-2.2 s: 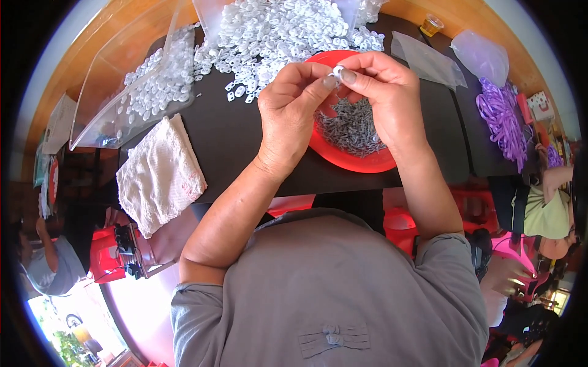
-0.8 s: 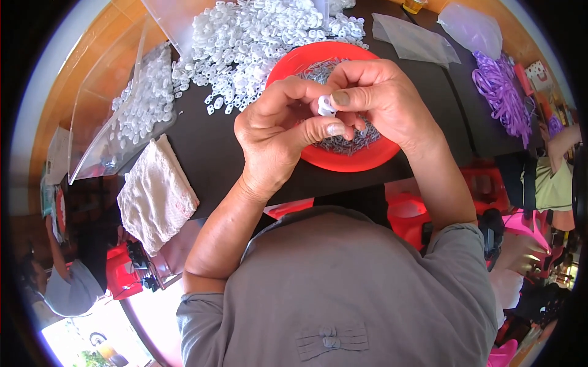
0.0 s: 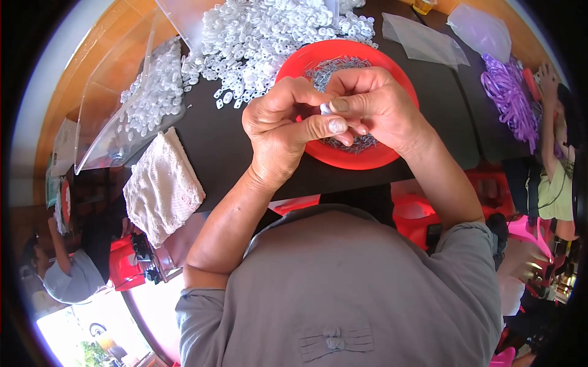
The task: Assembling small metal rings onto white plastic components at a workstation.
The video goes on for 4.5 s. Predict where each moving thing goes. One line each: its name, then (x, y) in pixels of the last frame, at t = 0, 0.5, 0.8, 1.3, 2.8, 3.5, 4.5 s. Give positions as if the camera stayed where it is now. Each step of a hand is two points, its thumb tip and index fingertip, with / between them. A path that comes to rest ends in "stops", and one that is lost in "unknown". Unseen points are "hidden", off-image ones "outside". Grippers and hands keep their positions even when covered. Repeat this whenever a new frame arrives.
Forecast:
small metal ring: hidden hidden hidden hidden hidden (341, 80) (314, 72)
left hand: (341, 117)/(326, 106) (342, 117)/(323, 98) (345, 121)/(325, 105) (343, 112)/(328, 93) (235, 101)/(228, 97) (237, 100)/(231, 98) (304, 76)/(306, 78)
right hand: (334, 99)/(333, 111) (335, 92)/(333, 102) (333, 101)/(332, 110) (338, 84)/(337, 97) (348, 99)/(349, 91) (348, 82)/(347, 82) (332, 78)/(321, 69)

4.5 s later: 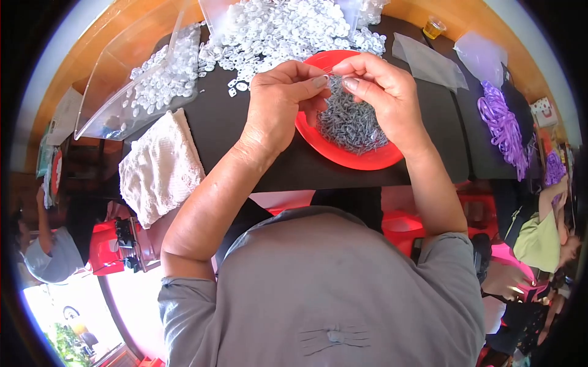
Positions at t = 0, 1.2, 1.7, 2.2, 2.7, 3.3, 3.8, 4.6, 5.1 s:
white plastic clip half: hidden hidden (325, 89) (332, 83) (336, 86) hidden hidden (314, 76) (320, 81)
small metal ring: (332, 75) (330, 82) (327, 87) (335, 80) (337, 81) (332, 94) hidden hidden hidden
white plastic clip half: hidden hidden hidden hidden hidden hidden hidden (341, 63) (338, 77)
left hand: (322, 77)/(323, 80) (325, 83)/(326, 86) (326, 85)/(327, 89) (324, 88)/(326, 82) (325, 83)/(330, 85) (332, 98)/(331, 97) (349, 115)/(346, 111) (312, 80)/(317, 85) (320, 84)/(319, 90)
right hand: (347, 83)/(338, 73) (344, 85)/(338, 80) (340, 88)/(333, 85) (342, 80)/(341, 89) (347, 85)/(351, 85) (340, 93)/(342, 96) (266, 77)/(259, 75) (341, 62)/(341, 66) (342, 80)/(340, 83)

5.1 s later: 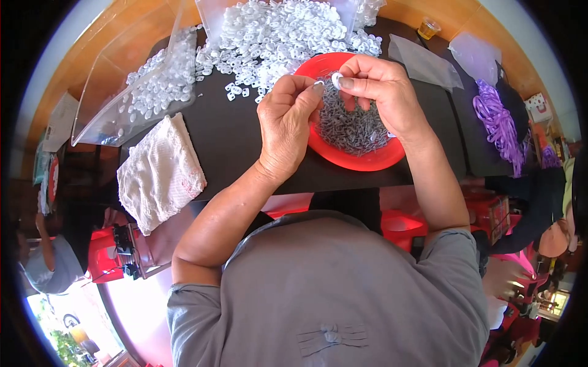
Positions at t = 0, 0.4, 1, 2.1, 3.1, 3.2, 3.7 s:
white plastic clip half: (319, 83) (320, 84) (318, 83) (331, 108) (333, 111) (332, 110) (324, 108)
white plastic clip half: (337, 80) (334, 82) (329, 80) (333, 103) (332, 106) (332, 105) (324, 105)
left hand: (319, 87)/(318, 93) (319, 87)/(319, 90) (318, 87)/(317, 90) (340, 117)/(337, 95) (341, 121)/(334, 98) (339, 120)/(333, 99) (334, 115)/(328, 103)
right hand: (341, 83)/(339, 86) (340, 83)/(338, 86) (336, 83)/(334, 84) (343, 92)/(335, 104) (344, 97)/(334, 104) (345, 98)/(335, 104) (336, 101)/(333, 112)

